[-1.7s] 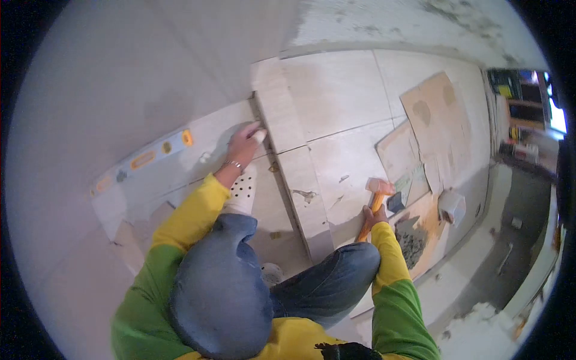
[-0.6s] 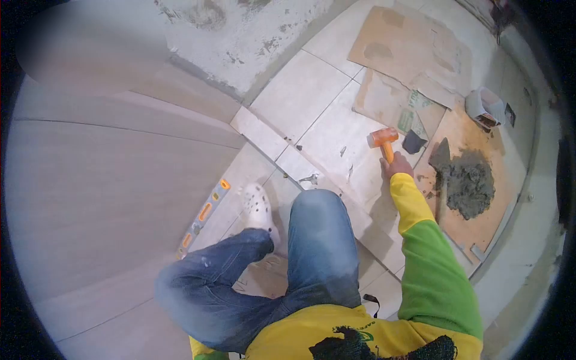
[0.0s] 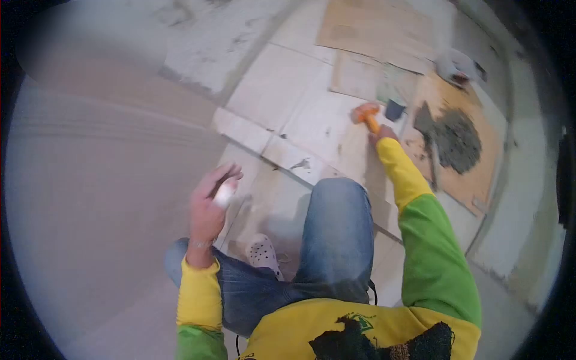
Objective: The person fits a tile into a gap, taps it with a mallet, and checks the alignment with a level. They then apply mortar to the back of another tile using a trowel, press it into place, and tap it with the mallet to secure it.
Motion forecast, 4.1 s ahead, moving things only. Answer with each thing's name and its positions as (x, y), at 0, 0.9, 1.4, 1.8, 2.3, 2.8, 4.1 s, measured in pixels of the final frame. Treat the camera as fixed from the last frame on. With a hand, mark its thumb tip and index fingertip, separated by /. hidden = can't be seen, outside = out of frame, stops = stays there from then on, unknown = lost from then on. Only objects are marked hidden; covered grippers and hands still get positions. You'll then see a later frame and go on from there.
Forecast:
orange rubber mallet: (370, 120) (402, 317) (380, 336) stops
narrow beige tile strip: hidden (369, 320) (369, 320) (358, 320) (390, 330) (404, 315) (412, 306)
left hand: (230, 185)/(227, 167) (342, 203)/(344, 194) (353, 239)/(356, 232) (355, 249)/(357, 243) (364, 281)/(368, 274) (372, 289)/(374, 286) (377, 288)/(381, 281)
right hand: (370, 131)/(380, 130) (370, 296)/(371, 300) (346, 300)/(348, 302) (352, 310)/(354, 315) (389, 320)/(386, 318) (393, 307)/(390, 301) (374, 298)/(369, 298)

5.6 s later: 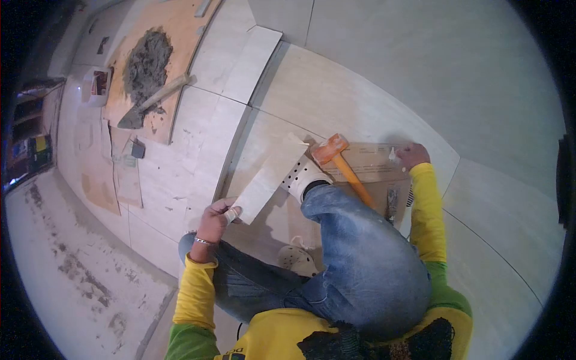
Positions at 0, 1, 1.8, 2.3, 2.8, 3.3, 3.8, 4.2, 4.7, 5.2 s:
narrow beige tile strip: (270, 178) (280, 190) (280, 110) (280, 114) (286, 109) (282, 104) (281, 98) (274, 78) (268, 74) (268, 74)
strip of masking tape: hidden (395, 121) (309, 136) (317, 113) hidden hidden hidden hidden hidden hidden
left hand: (238, 206)/(241, 200) (250, 216)/(253, 209) (267, 140)/(265, 136) (262, 148)/(261, 143) (266, 149)/(264, 142) (267, 146)/(264, 134) (205, 213)/(198, 203) (185, 256)/(180, 250) (185, 260)/(179, 253) (184, 261)/(179, 255)
right hand: (398, 151)/(404, 146) (406, 124)/(405, 129) (307, 121)/(310, 121) (331, 125)/(329, 126) (298, 126)/(305, 117) (276, 116)/(281, 108) (285, 109)/(281, 99) (273, 89)/(272, 83) (260, 79)/(267, 74) (258, 78)/(265, 72)

